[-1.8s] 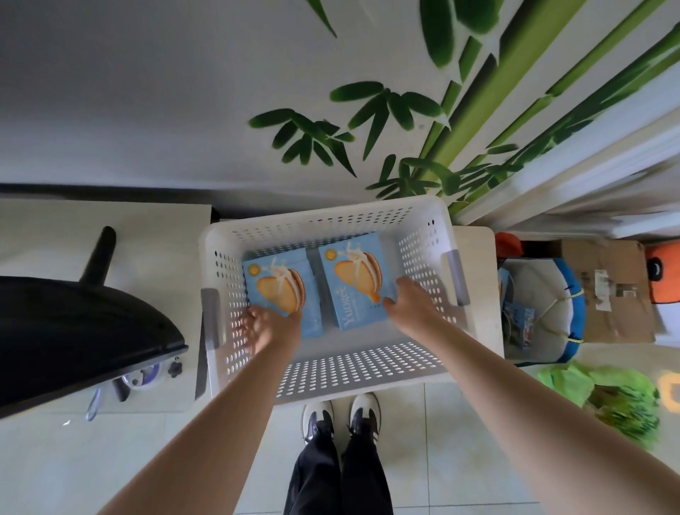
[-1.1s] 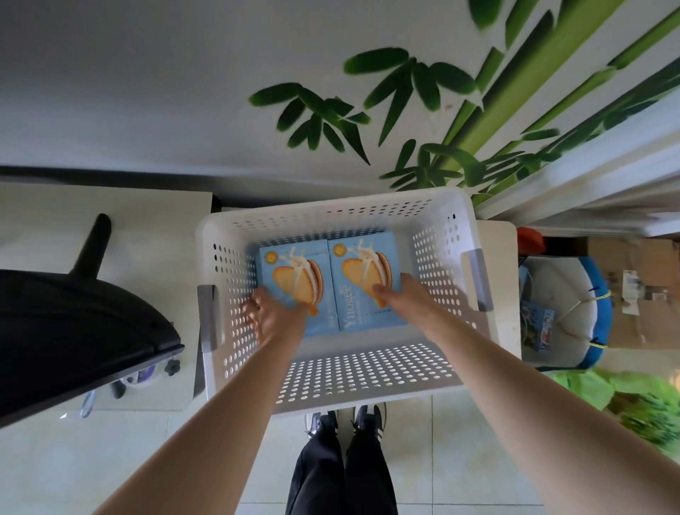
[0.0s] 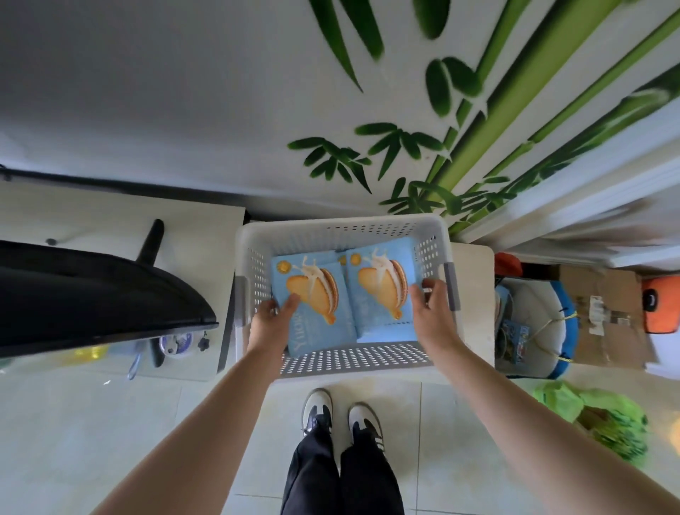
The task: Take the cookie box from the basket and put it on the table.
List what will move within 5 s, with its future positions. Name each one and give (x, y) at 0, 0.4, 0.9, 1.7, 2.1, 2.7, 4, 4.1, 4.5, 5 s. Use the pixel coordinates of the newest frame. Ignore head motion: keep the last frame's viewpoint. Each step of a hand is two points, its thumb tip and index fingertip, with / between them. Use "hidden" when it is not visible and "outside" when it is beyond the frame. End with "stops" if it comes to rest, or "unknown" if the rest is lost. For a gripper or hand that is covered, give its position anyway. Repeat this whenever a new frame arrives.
light blue cookie box: (313, 302) (291, 328) (210, 513) hidden hidden hidden hidden hidden outside outside
light blue cookie box: (385, 289) (391, 308) (351, 473) hidden hidden hidden hidden hidden outside outside
left hand: (299, 294)/(293, 301) (269, 323)/(267, 325) outside/(181, 513) unknown
right hand: (414, 282)/(419, 287) (436, 286)/(430, 292) (417, 388)/(405, 386) unknown

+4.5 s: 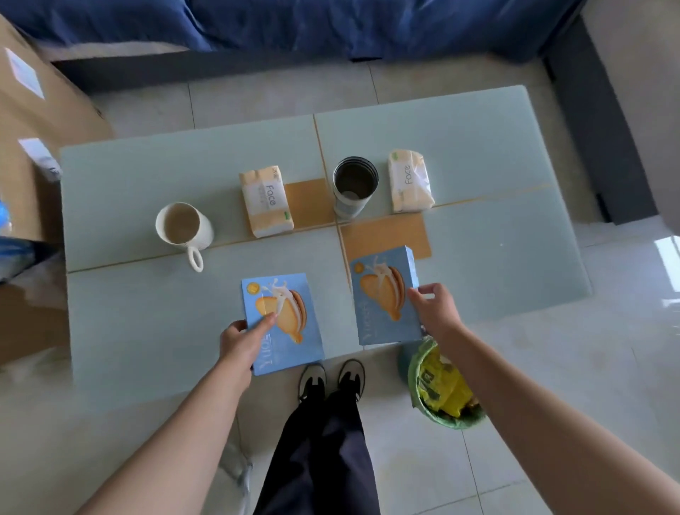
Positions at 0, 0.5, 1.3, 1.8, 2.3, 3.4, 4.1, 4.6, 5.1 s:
light blue cookie box: (283, 322) (279, 281) (276, 279) (285, 277) (285, 277) (285, 277) hidden hidden hidden
light blue cookie box: (386, 296) (376, 260) (381, 263) (382, 264) (382, 264) (382, 264) hidden hidden hidden
left hand: (278, 314)/(269, 324) (276, 274)/(266, 281) (268, 277)/(254, 282) (272, 279)/(253, 273) (317, 269)/(315, 256) outside outside outside outside
right hand: (407, 286)/(415, 291) (396, 257)/(402, 259) (396, 263)/(405, 261) (422, 271)/(427, 261) (463, 307)/(467, 288) outside outside outside outside

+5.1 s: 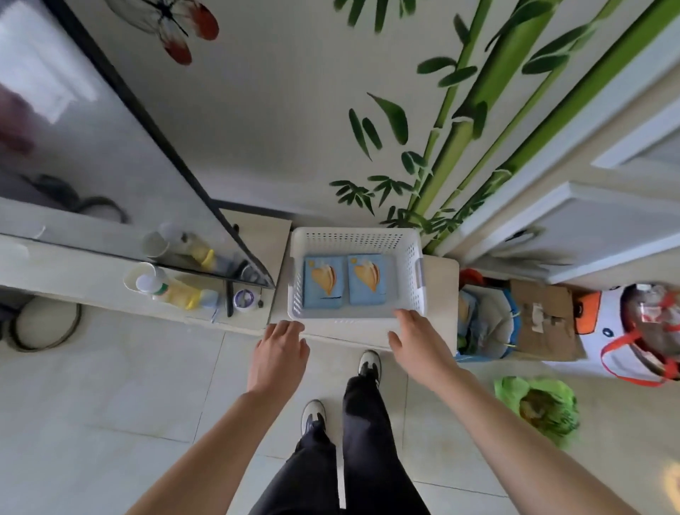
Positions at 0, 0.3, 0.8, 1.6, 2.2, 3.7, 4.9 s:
light blue cookie box: (324, 280) (324, 280) (324, 280) (327, 280) (333, 284) (330, 244) outside
light blue cookie box: (367, 278) (367, 278) (367, 278) (363, 281) (370, 280) (401, 226) (302, 460)
left hand: (299, 340)/(300, 326) (329, 300)/(326, 292) (327, 291)/(308, 295) (342, 282)/(301, 278) (344, 284)/(309, 288) (347, 242)/(301, 243) outside
right hand: (391, 328)/(395, 311) (392, 291)/(393, 279) (378, 282)/(388, 274) (370, 273)/(376, 282) (389, 270)/(384, 275) (429, 206)/(420, 224) (294, 420)/(318, 439)

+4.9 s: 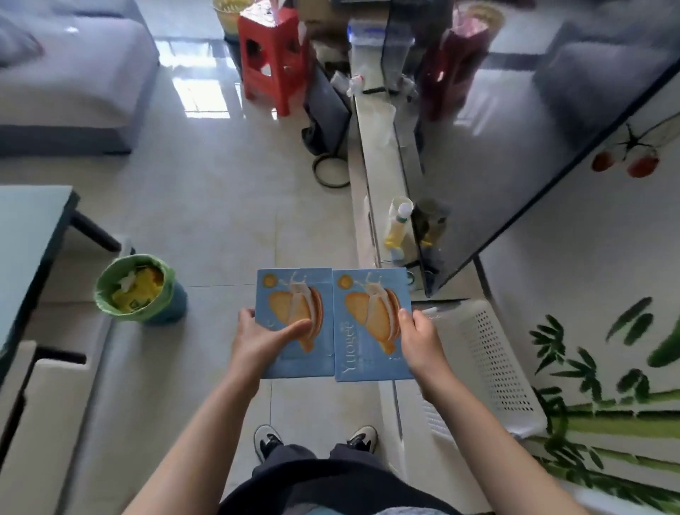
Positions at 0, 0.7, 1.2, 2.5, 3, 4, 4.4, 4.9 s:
light blue cookie box: (295, 322) (18, 387) outside outside outside outside stops
light blue cookie box: (374, 324) (98, 335) outside outside outside outside outside outside
left hand: (313, 323)/(271, 311) outside outside outside outside outside outside outside
right hand: (404, 308)/(396, 328) (103, 304)/(116, 290) outside outside outside outside outside outside

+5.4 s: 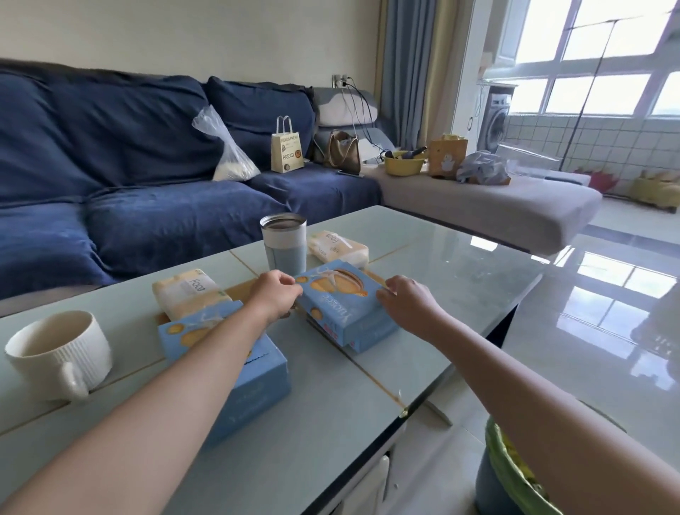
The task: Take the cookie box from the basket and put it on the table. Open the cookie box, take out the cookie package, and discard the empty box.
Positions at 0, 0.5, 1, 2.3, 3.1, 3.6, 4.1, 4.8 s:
light blue cookie box: (342, 296) (340, 298) (348, 288) (476, 365) (472, 376) (470, 377) (479, 361) (487, 342)
left hand: (298, 291)/(298, 288) (327, 295)/(307, 293) (331, 288)/(306, 277) (465, 321)/(449, 307) (460, 335)/(457, 323) (466, 338)/(458, 327) (491, 357)/(452, 334) (491, 365)/(481, 346)
right hand: (384, 287)/(387, 289) (381, 285)/(384, 306) (373, 274)/(376, 287) (476, 324)/(475, 331) (492, 330)/(484, 347) (489, 332)/(479, 351) (515, 325)/(488, 344) (494, 375)/(493, 328)

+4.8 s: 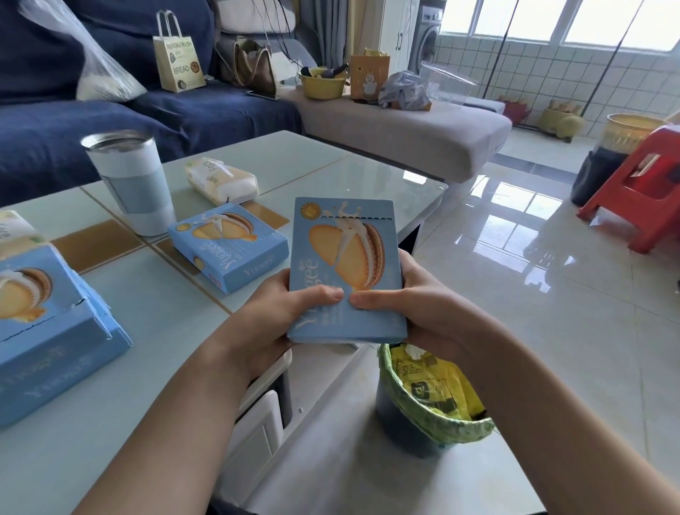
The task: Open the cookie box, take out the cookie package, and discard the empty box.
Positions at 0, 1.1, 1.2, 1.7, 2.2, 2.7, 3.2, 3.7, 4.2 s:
light blue cookie box: (346, 271) (342, 269) (338, 271) (337, 275) (335, 252) (336, 237) (334, 236) (352, 252) (357, 258)
left hand: (342, 295)/(342, 275) (348, 301)/(312, 269) (359, 303)/(309, 262) (351, 301)/(307, 260) (364, 275)/(330, 225) (359, 274)/(346, 234) (360, 264)/(342, 231) (349, 253)/(359, 241) (335, 242)/(353, 253)
right hand: (347, 305)/(359, 256) (360, 308)/(355, 254) (359, 303)/(353, 251) (362, 305)/(352, 264) (375, 254)/(355, 242) (359, 260)/(343, 239) (358, 260)/(344, 232) (355, 258)/(356, 244) (358, 265)/(359, 244)

